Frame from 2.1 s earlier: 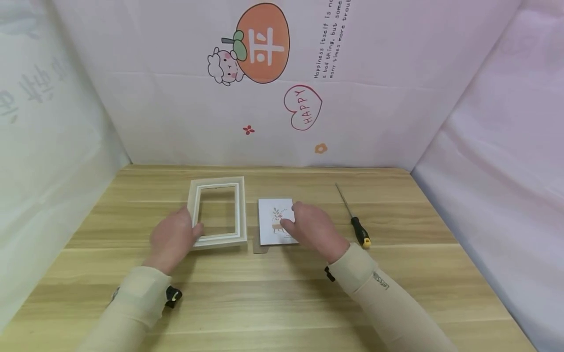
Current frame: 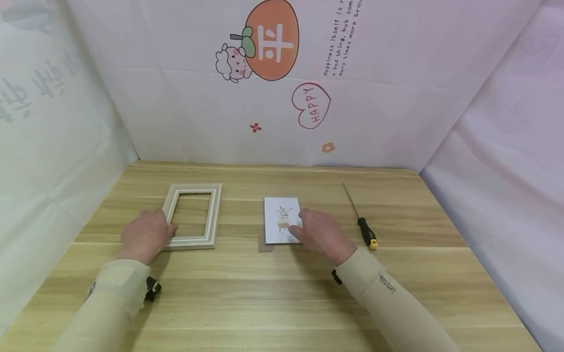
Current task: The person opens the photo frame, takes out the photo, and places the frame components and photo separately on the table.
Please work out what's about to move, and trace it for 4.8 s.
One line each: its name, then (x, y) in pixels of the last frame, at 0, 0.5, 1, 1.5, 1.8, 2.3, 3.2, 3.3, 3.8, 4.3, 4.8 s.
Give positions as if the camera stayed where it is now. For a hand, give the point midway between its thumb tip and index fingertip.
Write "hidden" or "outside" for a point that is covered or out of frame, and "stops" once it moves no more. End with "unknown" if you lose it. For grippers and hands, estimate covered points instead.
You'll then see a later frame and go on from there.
plant photo print: (283, 220) (283, 220) (283, 220) (283, 220) (285, 220) (288, 220) (295, 222) stops
clear cover sheet: (283, 220) (283, 220) (283, 220) (283, 220) (285, 220) (288, 220) (295, 222) stops
left hand: (173, 228) (174, 228) (207, 210) (271, 230) (281, 239) (284, 239) (289, 242) stops
right hand: (303, 228) (304, 229) (305, 229) (307, 226) (309, 225) (310, 228) (317, 228) (318, 227) (318, 224) stops

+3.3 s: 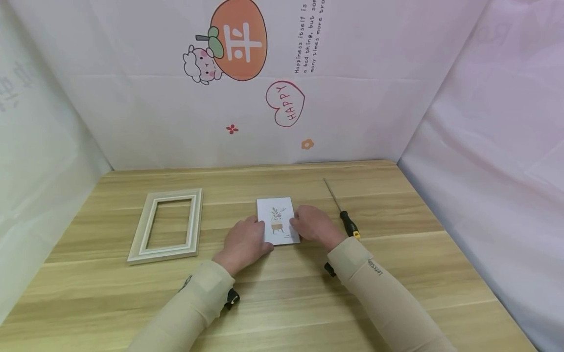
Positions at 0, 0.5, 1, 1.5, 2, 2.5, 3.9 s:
clear cover sheet: (278, 221) (277, 220) (277, 220) (277, 219) (277, 216) (278, 213) (291, 210)
right hand: (300, 224) (300, 222) (299, 218) (296, 221) (292, 221) (294, 216) (309, 206)

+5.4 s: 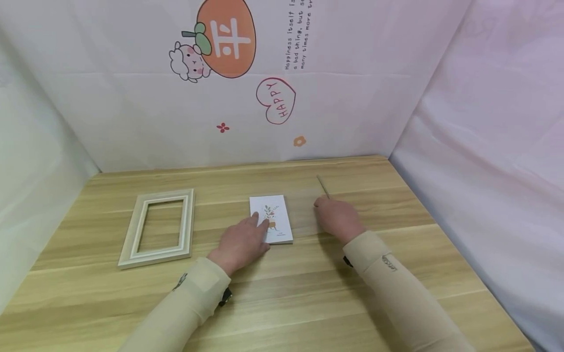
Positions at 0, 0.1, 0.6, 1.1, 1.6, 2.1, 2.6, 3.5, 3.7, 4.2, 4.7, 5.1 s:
plant photo print: (271, 219) (269, 218) (267, 217) (267, 217) (266, 218) (267, 216) (266, 213) (262, 213) (259, 212) (251, 207) (239, 200) (228, 202)
left hand: (273, 233) (272, 233) (271, 234) (270, 234) (269, 235) (268, 238) (263, 237) (261, 225) (261, 223) (250, 212) (232, 202) (222, 205)
right hand: (323, 208) (324, 210) (325, 215) (308, 219) (306, 221) (300, 212) (294, 215) (284, 216) stops

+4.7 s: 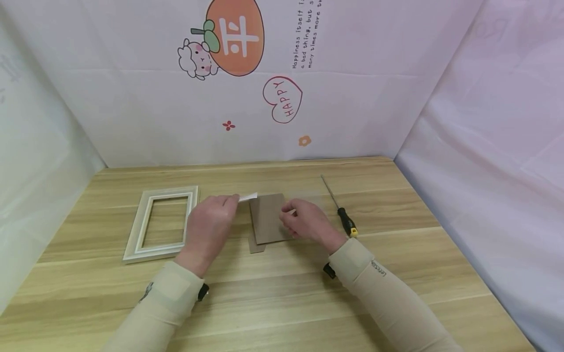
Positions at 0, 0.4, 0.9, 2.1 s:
plant photo print: (244, 198) (233, 200) (227, 207) (224, 217)
left hand: (237, 200) (227, 203) (226, 221) (225, 239)
right hand: (286, 214) (285, 216) (285, 218) (279, 225)

